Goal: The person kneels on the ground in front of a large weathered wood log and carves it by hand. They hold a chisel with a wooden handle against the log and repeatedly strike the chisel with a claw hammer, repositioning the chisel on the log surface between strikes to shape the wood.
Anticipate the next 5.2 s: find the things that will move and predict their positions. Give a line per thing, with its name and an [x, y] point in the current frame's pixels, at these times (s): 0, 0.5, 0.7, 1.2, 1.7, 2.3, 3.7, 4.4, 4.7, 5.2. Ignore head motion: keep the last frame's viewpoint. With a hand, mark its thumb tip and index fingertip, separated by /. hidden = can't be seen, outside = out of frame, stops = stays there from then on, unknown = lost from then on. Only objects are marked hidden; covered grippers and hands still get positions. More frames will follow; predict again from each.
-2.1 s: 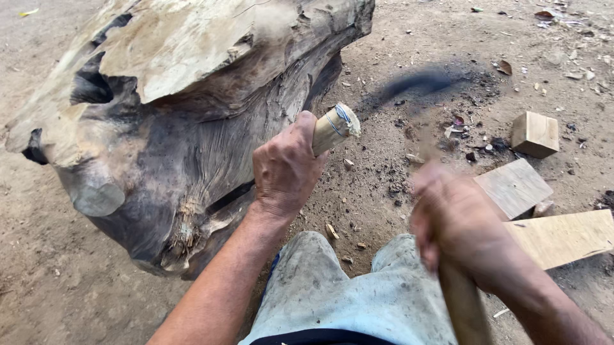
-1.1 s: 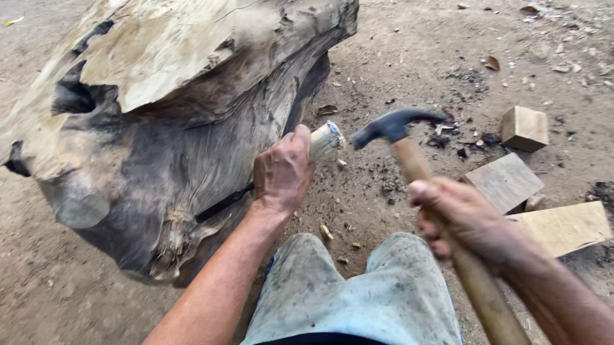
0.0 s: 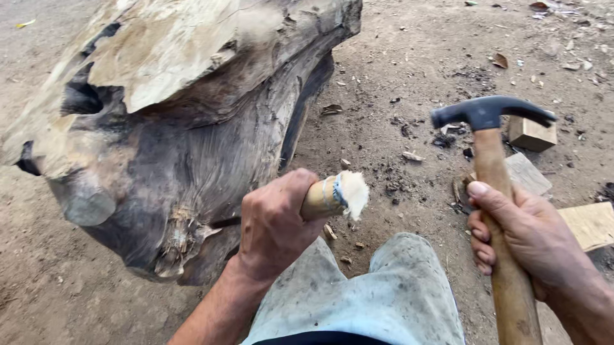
wooden-handled chisel: [319, 199] [310, 159] [300, 156] [304, 137] [304, 121] [308, 149] [309, 94] [326, 103] [322, 119] [307, 107]
claw hammer: [493, 182] [487, 171] [508, 160] [464, 128] [442, 111] [431, 154] [484, 96] [502, 98] [462, 144] [440, 110]
left hand: [332, 194]/[315, 187] [321, 155]/[301, 147] [313, 156]/[293, 147] [306, 136]/[288, 127] [291, 120]/[285, 122] [303, 142]/[292, 153] [301, 105]/[288, 91] [309, 112]/[304, 106] [314, 129]/[303, 122] [303, 99]/[289, 100]
right hand: [480, 190]/[475, 204] [481, 190]/[471, 205] [498, 177]/[485, 191] [444, 128]/[430, 150] [432, 92]/[420, 119] [421, 162]/[419, 166] [461, 113]/[463, 122] [463, 69]/[476, 87] [436, 172]/[445, 176] [416, 134]/[433, 134]

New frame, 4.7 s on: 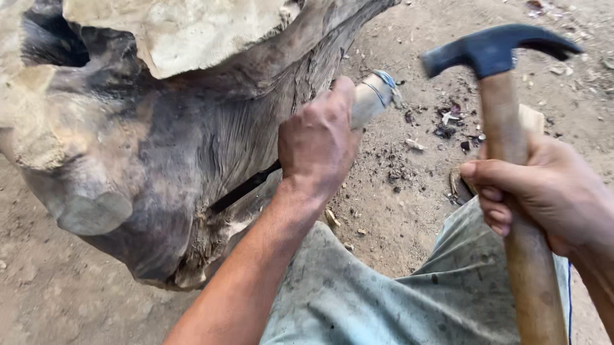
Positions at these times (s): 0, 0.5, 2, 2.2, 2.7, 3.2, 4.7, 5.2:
wooden-handled chisel: [364, 103] [364, 92] [303, 72] [299, 65] [301, 69] [312, 91] [324, 70] [312, 63]
claw hammer: [507, 149] [496, 111] [441, 55] [479, 55] [403, 97] [429, 103] [482, 86] [467, 78]
left hand: [351, 114]/[342, 105] [359, 81]/[346, 80] [305, 61]/[288, 70] [296, 62]/[283, 62] [285, 75]/[283, 62] [299, 86]/[294, 91] [313, 93]/[314, 52] [289, 81]/[292, 56]
right hand: [474, 174]/[480, 178] [465, 134]/[480, 135] [437, 63]/[433, 80] [459, 13]/[438, 31] [394, 102]/[397, 120] [418, 118]/[423, 132] [495, 37]/[474, 53] [476, 28]/[454, 38]

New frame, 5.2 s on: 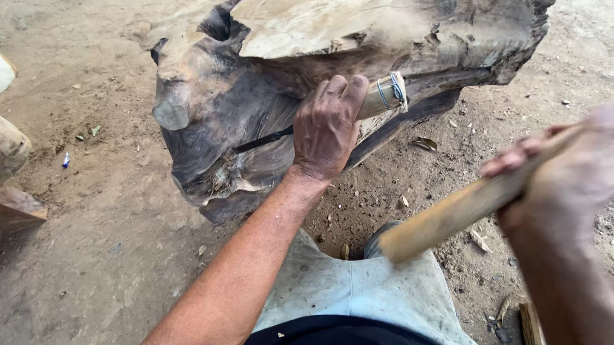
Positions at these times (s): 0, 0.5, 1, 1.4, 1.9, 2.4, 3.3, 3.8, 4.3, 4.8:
wooden-handled chisel: [374, 99] [365, 107] [368, 107] [366, 108] [369, 108] [373, 105] [363, 100] [369, 113] [355, 99] [366, 102]
claw hammer: [526, 174] [450, 171] [526, 171] [572, 163] [555, 200] [507, 172] [455, 161] [558, 172] [592, 212] [573, 174]
left hand: [352, 107]/[357, 85] [341, 98]/[352, 91] [361, 95]/[358, 87] [361, 111]/[355, 89] [362, 117]/[359, 84] [361, 106]/[357, 85] [349, 93]/[344, 92] [376, 106]/[361, 98] [365, 98]/[348, 82] [356, 94]/[349, 99]
right hand: [553, 127]/[525, 128] [464, 158]/[450, 185] [513, 177]/[498, 196] [576, 153]/[546, 167] [593, 159]/[572, 176] [518, 159]/[492, 176] [477, 130]/[460, 158] [536, 176]/[530, 182] outside/[604, 137] [603, 117]/[550, 129]

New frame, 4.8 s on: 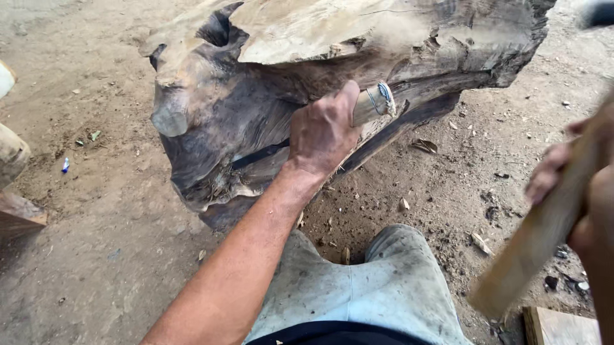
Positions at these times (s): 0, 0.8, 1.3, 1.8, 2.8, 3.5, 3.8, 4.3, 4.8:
wooden-handled chisel: [366, 106] [361, 133] [353, 141] [345, 125] [358, 121] [317, 166] [263, 191] [235, 196] [236, 210]
claw hammer: [576, 177] [480, 178] [545, 181] [547, 211] [445, 177] [529, 188] [526, 204] [493, 201] [493, 209]
left hand: [356, 98]/[348, 103] [362, 124]/[346, 132] [374, 133]/[352, 122] [367, 121]/[339, 110] [368, 110]/[350, 110] [325, 162]/[309, 159] [260, 211]/[254, 163] [234, 217]/[227, 168] [233, 230]/[233, 187]
right hand: [605, 120]/[552, 132] [476, 193]/[466, 214] [536, 197]/[521, 212] [574, 161]/[540, 174] [466, 181]/[452, 199] [516, 192]/[510, 213] [505, 217]/[498, 231] [482, 213]/[474, 226] [480, 222]/[473, 236]

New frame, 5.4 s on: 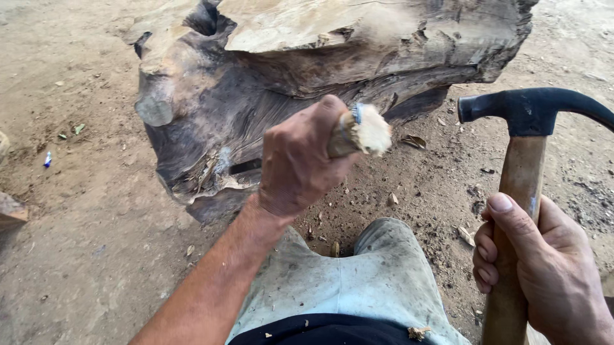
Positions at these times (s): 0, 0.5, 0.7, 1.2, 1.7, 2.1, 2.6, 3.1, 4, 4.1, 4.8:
wooden-handled chisel: [343, 135] [327, 124] [332, 122] [334, 120] [354, 116] [359, 122] [357, 128] [353, 143] [341, 86] stops
claw hammer: [519, 190] [568, 162] [572, 237] [557, 238] [537, 192] [548, 195] [498, 183] [534, 190] [547, 182] [556, 192] [439, 161]
left hand: [368, 121]/[345, 109] [353, 120]/[324, 104] [358, 120]/[329, 103] [357, 120]/[329, 99] [357, 110]/[340, 101] [355, 120]/[343, 111] [341, 118]/[339, 115] [364, 139]/[345, 119] [348, 87]/[332, 61] [350, 85]/[335, 60] [342, 91]/[335, 66]
right hand: [504, 203]/[492, 217] [568, 187]/[539, 202] [597, 156]/[567, 186] [559, 174]/[537, 194] [590, 127]/[544, 135] [549, 132]/[512, 135] [493, 157]/[474, 174] [549, 144]/[523, 162] [575, 161]/[533, 176] [574, 149]/[536, 159] [460, 167]/[444, 183]

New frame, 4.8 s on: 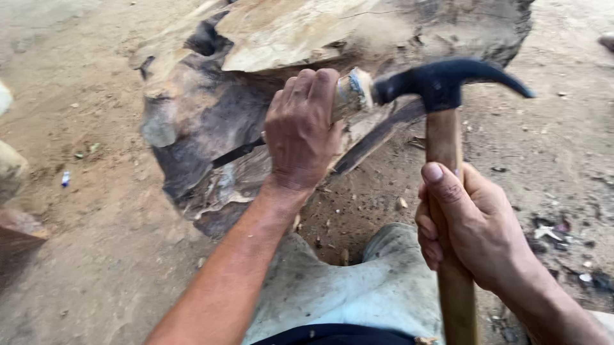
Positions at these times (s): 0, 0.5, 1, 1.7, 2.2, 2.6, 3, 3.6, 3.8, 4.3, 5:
wooden-handled chisel: [344, 96] [348, 104] [341, 105] [341, 124] [328, 120] [262, 125] [334, 103] [316, 105] [325, 108] [336, 110] [344, 114]
claw hammer: [445, 165] [464, 153] [524, 141] [432, 177] [445, 175] [544, 172] [551, 155] [575, 219] [433, 164] [436, 178] [501, 180]
left hand: [342, 100]/[333, 77] [349, 104]/[333, 91] [335, 104]/[323, 93] [324, 120]/[324, 116] [322, 121]/[311, 113] [273, 130]/[258, 113] [338, 93]/[322, 84] [325, 98]/[307, 91] [329, 100]/[318, 91] [334, 105]/[324, 94] [331, 115]/[324, 106]
right hand: [467, 170]/[451, 187] [469, 162]/[458, 184] [519, 133]/[493, 156] [434, 188]/[428, 208] [440, 192]/[435, 212] [528, 180]/[520, 198] [542, 166]/[519, 185] outside/[568, 151] [446, 171]/[435, 192] [441, 180]/[430, 203] [521, 145]/[499, 144]

